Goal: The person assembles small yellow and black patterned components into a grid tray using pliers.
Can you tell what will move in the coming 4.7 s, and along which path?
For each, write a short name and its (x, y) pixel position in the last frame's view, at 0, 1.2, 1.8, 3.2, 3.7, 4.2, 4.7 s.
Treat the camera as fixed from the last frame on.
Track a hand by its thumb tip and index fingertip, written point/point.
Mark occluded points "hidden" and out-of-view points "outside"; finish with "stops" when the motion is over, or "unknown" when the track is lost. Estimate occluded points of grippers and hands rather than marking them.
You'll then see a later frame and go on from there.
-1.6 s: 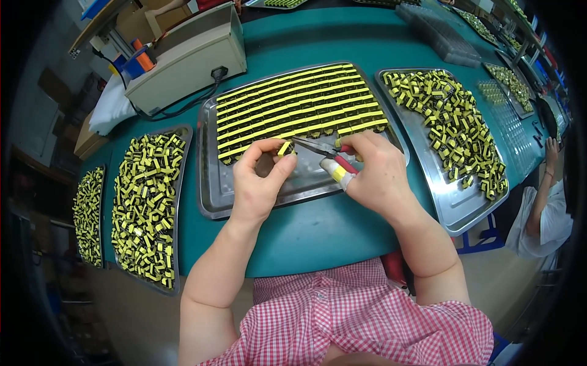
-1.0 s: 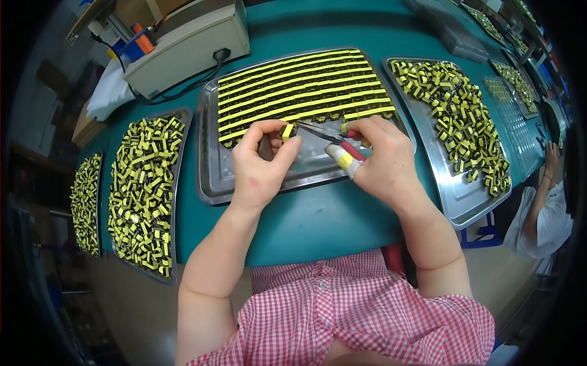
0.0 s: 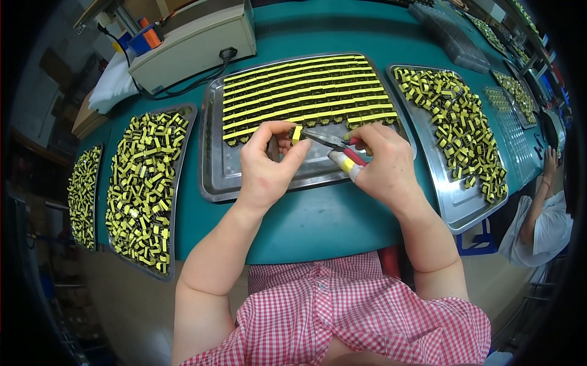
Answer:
red-handled needle-nose pliers: (341, 146) (351, 125) (362, 118) (314, 198) (317, 194) (306, 201) (299, 190)
small yellow and black component: (297, 134) (324, 141) (332, 135) (309, 175) (308, 174) (305, 183) (301, 177)
small flat brown block: (273, 148) (293, 155) hidden (297, 171) (298, 170) hidden hidden
left hand: (308, 146)/(295, 128) (321, 153)/(322, 127) (298, 130)/(308, 117) (273, 125)/(331, 123) (274, 120)/(335, 125) (284, 134)/(330, 134) (286, 129)/(313, 128)
right hand: (340, 155)/(357, 139) (343, 135)/(325, 145) (343, 137)/(335, 129) (323, 181)/(318, 163) (325, 182)/(318, 164) (319, 189)/(315, 173) (315, 184)/(312, 168)

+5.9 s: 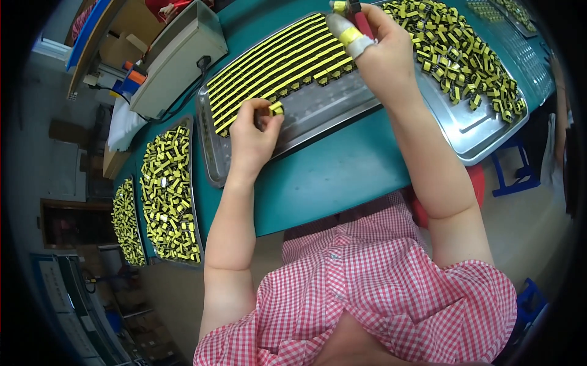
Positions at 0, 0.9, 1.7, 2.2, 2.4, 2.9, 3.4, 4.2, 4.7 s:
red-handled needle-nose pliers: (357, 13) (352, 13) (328, 26) (412, 54) (451, 59) (378, 41) (258, 142) (253, 123) (296, 91)
small yellow and black component: (276, 109) (302, 87) hidden hidden hidden hidden hidden hidden hidden
small flat brown block: (260, 120) hidden (262, 134) (273, 139) (280, 144) hidden hidden (252, 151) (254, 134)
left hand: (279, 117)/(268, 107) (303, 92)/(298, 85) (279, 120)/(275, 119) (289, 128)/(285, 121) (298, 134)/(293, 126) (286, 127)/(292, 126) (249, 114)/(264, 114) (250, 127)/(258, 111) (259, 117)/(261, 98)
right hand: (329, 22)/(339, 15) (337, 9)/(346, 11) (317, 36)/(327, 24) (422, 68)/(426, 58) (451, 71)/(461, 66) (389, 55)/(389, 31) (268, 135)/(248, 111) (270, 133)/(257, 107) (303, 103)/(298, 79)

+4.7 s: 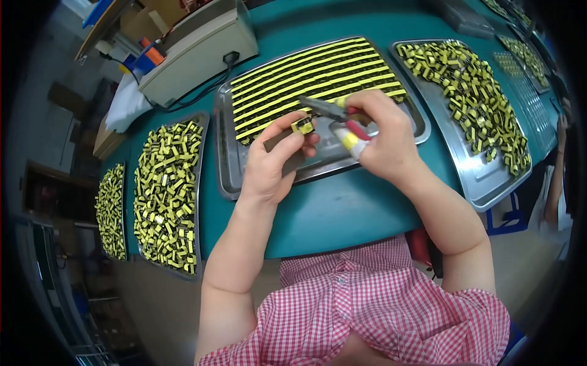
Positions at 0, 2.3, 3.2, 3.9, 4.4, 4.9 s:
red-handled needle-nose pliers: (341, 115) (344, 125) (348, 124) (341, 125) stops
small yellow and black component: (304, 126) (290, 121) (293, 124) (291, 120) (293, 121) (296, 121)
small flat brown block: (285, 151) (267, 141) (268, 142) (268, 139) (269, 141) (275, 142)
left hand: (296, 134)/(299, 113) (297, 133)/(286, 111) (299, 134)/(290, 113) (294, 132)/(288, 110) (300, 135)/(291, 114) (305, 133)/(293, 116)
right hand: (344, 130)/(347, 104) (348, 135)/(355, 117) (357, 132)/(360, 116) (345, 136)/(354, 117) (345, 137)/(357, 120) (342, 138)/(357, 126)

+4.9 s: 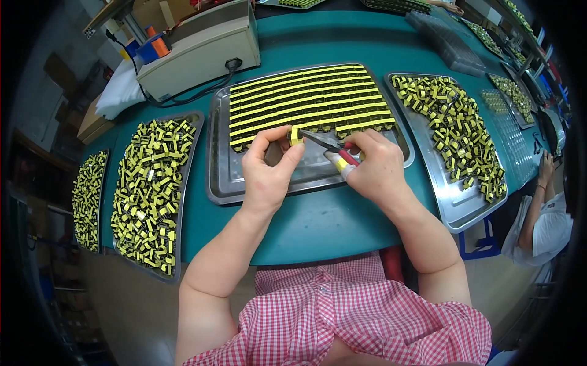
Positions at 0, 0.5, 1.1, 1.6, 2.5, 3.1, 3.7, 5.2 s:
left hand: (302, 148)/(292, 130) (289, 139)/(292, 123) (290, 141)/(291, 121) (297, 146)/(292, 125) (300, 147)/(291, 128) (292, 143)/(293, 126) (293, 143)/(297, 129) (300, 146)/(292, 129)

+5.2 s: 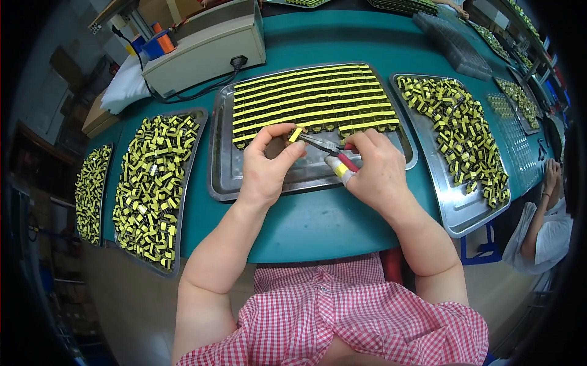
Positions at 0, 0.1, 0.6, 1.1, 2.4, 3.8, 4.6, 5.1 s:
red-handled needle-nose pliers: (336, 152) (336, 152) (338, 155) (335, 152) (347, 132) (316, 197) (314, 205) (312, 201)
small yellow and black component: (296, 135) (297, 134) (297, 137) (295, 133) (322, 148) (312, 178) (310, 182) (309, 182)
small flat brown block: (274, 147) (275, 147) (276, 149) (274, 147) (295, 158) (301, 177) (303, 178) (297, 170)
left hand: (302, 145)/(295, 127) (303, 145)/(296, 128) (305, 146)/(297, 132) (301, 142)/(296, 129) (321, 158)/(322, 131) (281, 136)/(331, 129) (283, 132)/(338, 138) (291, 134)/(336, 142)
right hand: (337, 161)/(351, 146) (337, 160)/(352, 147) (338, 160)/(352, 151) (333, 159)/(350, 148) (335, 150)/(322, 148) (330, 190)/(320, 169) (324, 194)/(319, 171) (324, 193)/(316, 173)

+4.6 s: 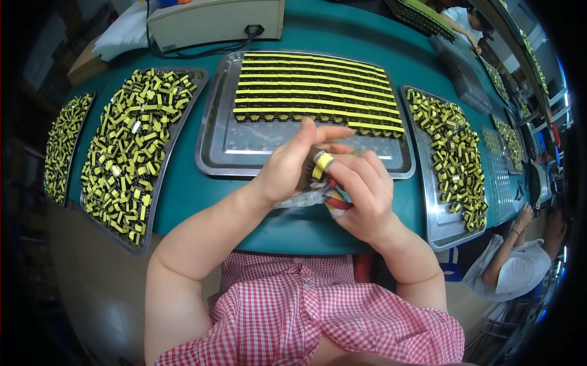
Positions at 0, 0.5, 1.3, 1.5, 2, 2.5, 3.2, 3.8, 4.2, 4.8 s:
red-handled needle-nose pliers: (317, 198) (313, 192) (375, 123) (358, 126) (420, 102) (407, 100) (403, 104) (390, 102) (406, 143) (443, 189)
small yellow and black component: (317, 172) (314, 172) (343, 132) (324, 134) (311, 134) (323, 126) (328, 121) hidden hidden hidden
small flat brown block: (308, 167) (304, 157) (297, 141) (293, 138) (294, 137) hidden hidden (294, 146) (298, 149) (307, 154)
left hand: (302, 113)/(350, 132) (307, 117)/(345, 137) (330, 147)/(330, 120) (323, 144)/(324, 123) (315, 144)/(313, 122) (320, 132)/(324, 120) (325, 128)/(329, 117) (313, 142)/(315, 137) (317, 145)/(318, 141) (325, 155)/(326, 147)
right hand: (327, 187)/(331, 163) (325, 186)/(326, 164) (355, 139)/(352, 118) (345, 142)/(337, 123) (402, 106)/(399, 101) (395, 105)/(397, 98) (391, 110)/(399, 101) (381, 110)/(390, 103) (404, 159)/(409, 149) (444, 204)/(446, 196)

